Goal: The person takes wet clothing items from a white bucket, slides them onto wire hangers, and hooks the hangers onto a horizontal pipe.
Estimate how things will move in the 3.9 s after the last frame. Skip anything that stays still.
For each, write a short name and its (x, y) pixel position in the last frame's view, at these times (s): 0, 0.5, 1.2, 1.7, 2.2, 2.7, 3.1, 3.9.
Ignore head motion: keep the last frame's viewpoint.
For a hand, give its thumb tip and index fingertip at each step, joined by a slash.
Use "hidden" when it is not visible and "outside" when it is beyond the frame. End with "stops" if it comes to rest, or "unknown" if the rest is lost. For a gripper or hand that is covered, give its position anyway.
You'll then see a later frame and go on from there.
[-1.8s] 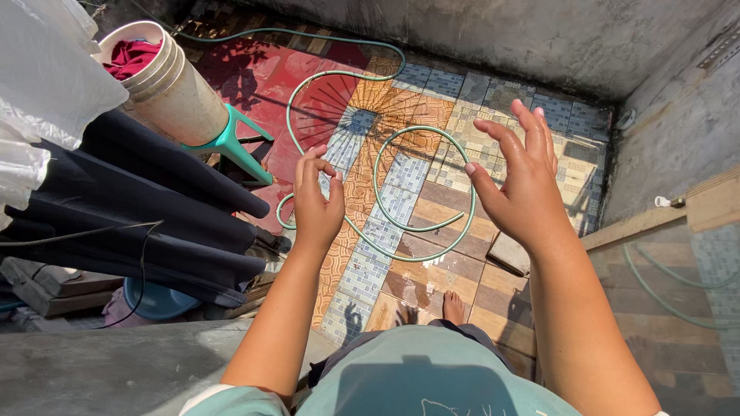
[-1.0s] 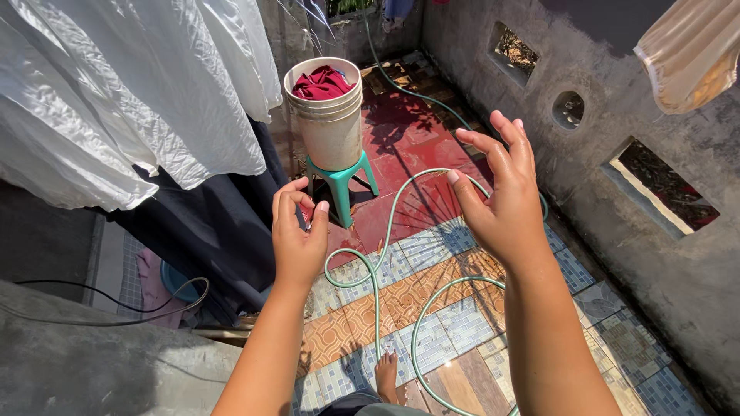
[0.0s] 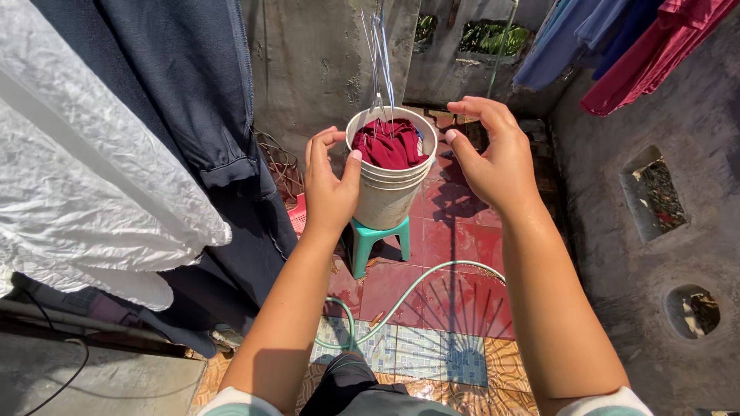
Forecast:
light blue hanger: (385, 64) (386, 42) outside outside outside outside outside outside
thin wire hanger: (371, 58) (370, 24) (337, 0) (342, 11) (345, 36) (314, 39) (286, 5) (297, 41)
thin wire hanger: (377, 69) (377, 27) (380, 20) (386, 17) (379, 34) (345, 44) (341, 32) (362, 55)
white clothespin: hidden hidden hidden hidden (363, 89) (346, 73) (331, 61) (325, 68)
left hand: (356, 154)/(342, 136) (380, 36)/(365, 33) (368, 2)/(365, 3) (376, 5)/(369, 8) (352, 2)/(349, 7) (336, 5)/(332, 15) outside/(320, 4) (286, 8)/(288, 24)
right hand: (449, 132)/(454, 103) (381, 55)/(383, 63) (424, 16)/(426, 30) (464, 2)/(465, 10) outside/(469, 1) outside (348, 45)/(340, 46) (376, 58)/(361, 53)

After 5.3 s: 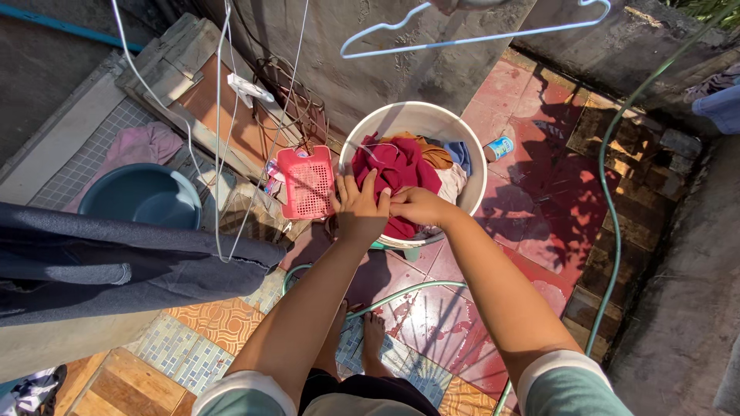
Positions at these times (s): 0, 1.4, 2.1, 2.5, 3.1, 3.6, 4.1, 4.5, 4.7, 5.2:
maroon garment: (395, 176) (366, 164) (365, 158) (357, 162) hidden hidden hidden hidden hidden hidden
blue T-shirt: hidden (424, 192) (425, 199) (419, 210) (415, 201) (423, 216) (396, 188) (384, 171) (377, 172) (377, 173)
denim-blue garment: (458, 154) (458, 154) (432, 171) (434, 145) (515, 153) (534, 177) (554, 190) (477, 183) (478, 189) (440, 164)
mustard brown garment: (425, 150) (388, 152) (388, 134) (372, 153) stops
left hand: (388, 195)/(371, 169) (396, 191)/(374, 181) (409, 190)/(374, 184) (417, 201)/(367, 188) (407, 193)/(370, 183) (407, 214)/(358, 185) (350, 162)/(338, 162) (398, 190)/(387, 148) (421, 214)/(415, 172) (386, 179)/(385, 172)
right hand: (392, 212)/(390, 213) (413, 204)/(408, 206) (428, 178)/(440, 173) (433, 164)/(445, 167) (543, 149)/(554, 161) (592, 158)/(596, 169) (642, 198)/(643, 210) (528, 179)/(523, 183) (525, 187)/(514, 191) (466, 160)/(504, 133)

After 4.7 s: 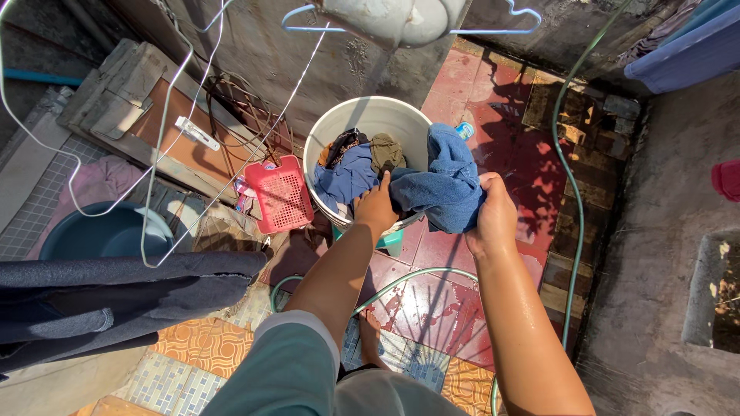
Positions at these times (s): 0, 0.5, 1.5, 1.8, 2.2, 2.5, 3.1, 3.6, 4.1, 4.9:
white clothespin: (198, 133) (198, 133) (198, 133) (198, 133) (201, 128) (259, 144) (502, 95) (462, 88) stops
blue T-shirt: (347, 179) (347, 181) (375, 291) (235, 341) (66, 369) (95, 345) (172, 373) outside outside outside
denim-blue garment: (445, 183) (406, 164) (397, 159) stops
left hand: (396, 214)/(383, 173) (357, 187)/(354, 179) (302, 286)/(310, 263) (194, 327)/(212, 307) (21, 349)/(57, 306) (33, 318)/(68, 276) (103, 317)/(158, 285) outside/(36, 376) outside outside
right hand: (486, 177)/(476, 182) (429, 160)/(459, 130) (417, 291)/(385, 246) (278, 225)/(273, 205) (222, 119)/(205, 127) (278, 152)/(284, 147) (502, 107)/(525, 119) (331, 261)/(365, 213) outside outside/(58, 78)

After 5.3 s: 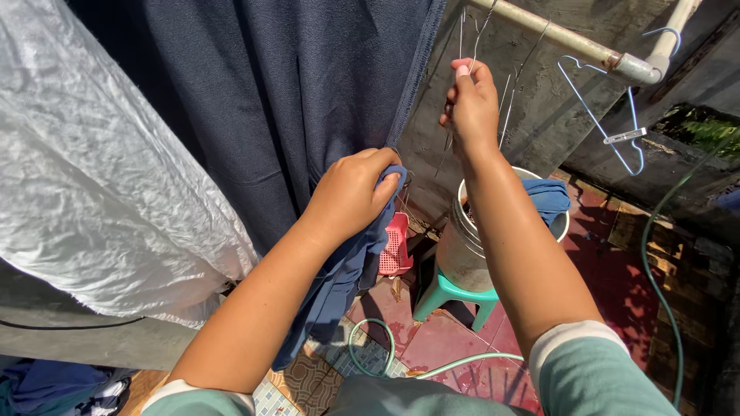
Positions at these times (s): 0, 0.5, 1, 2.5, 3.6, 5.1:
thin wire hanger: (460, 81) (505, 231) outside hidden hidden hidden
blue T-shirt: (353, 260) (375, 235) (451, 371) outside hidden hidden
left hand: (397, 175)/(397, 166) (397, 158)/(391, 160) (563, 395)/(556, 365) outside unknown
right hand: (462, 69)/(455, 70) (524, 233)/(507, 222) (561, 395)/(545, 374) unknown

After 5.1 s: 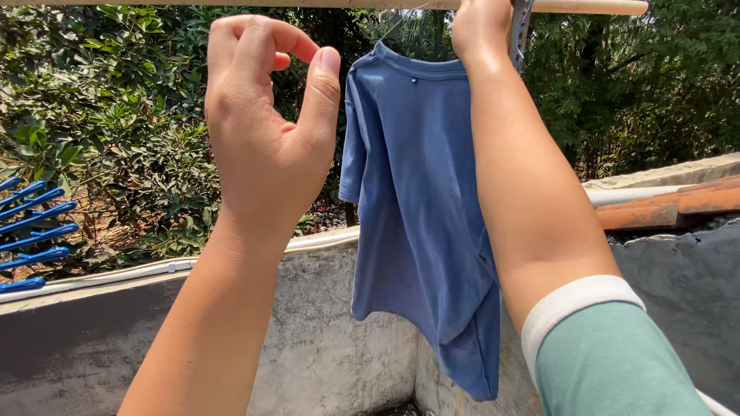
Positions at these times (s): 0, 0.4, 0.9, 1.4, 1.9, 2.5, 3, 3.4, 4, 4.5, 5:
thin wire hanger: (410, 23) (405, 57) hidden hidden hidden hidden hidden hidden hidden hidden hidden
blue T-shirt: (422, 208) (401, 231) (374, 236) hidden hidden hidden hidden hidden hidden hidden hidden
left hand: (323, 61)/(309, 68) (309, 82)/(296, 88) (158, 295)/(145, 301) unknown
right hand: (459, 3)/(455, 5) (436, 65)/(444, 41) (248, 231)/(249, 185) unknown

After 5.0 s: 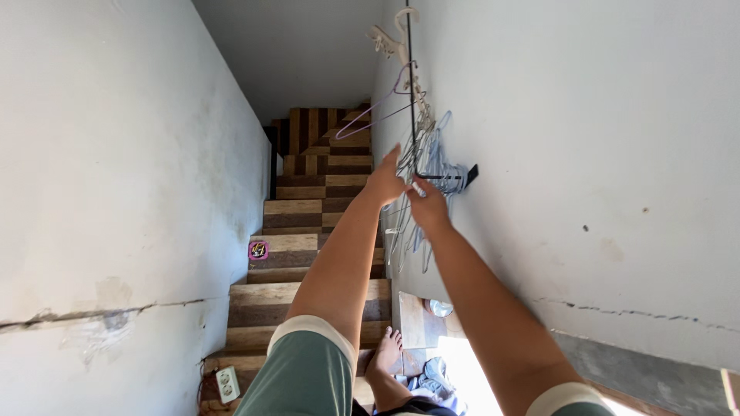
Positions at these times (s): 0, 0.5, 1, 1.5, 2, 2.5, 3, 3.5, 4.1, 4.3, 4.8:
bunch of silver wire hangers: (405, 191) (398, 219) (383, 226) (392, 216) (400, 220) (387, 218) (371, 205) (349, 203) (351, 201) (348, 204) (346, 180)
bunch of light blue hangers: (439, 173) (439, 173) (439, 173) (439, 173) (439, 173) (428, 197) (430, 194) (427, 193) (434, 190) (431, 195) (433, 197)
left hand: (402, 180)/(400, 151) (407, 179)/(406, 177) (417, 180)/(413, 178) (421, 178)/(410, 178) (424, 186)/(412, 189) (420, 174)/(406, 187) (421, 165)/(408, 175) (421, 163)/(407, 172) (413, 178)/(414, 174) (410, 177)/(411, 171) (422, 175)/(413, 172)
right hand: (408, 194)/(412, 181) (412, 186)/(413, 186) (407, 196)/(411, 195) (418, 203)/(418, 202) (411, 209)/(415, 196) (436, 188)/(443, 170) (446, 184)/(447, 171) (446, 185)/(448, 170) (439, 187)/(442, 175) (443, 186)/(446, 176) (447, 184)/(449, 175)

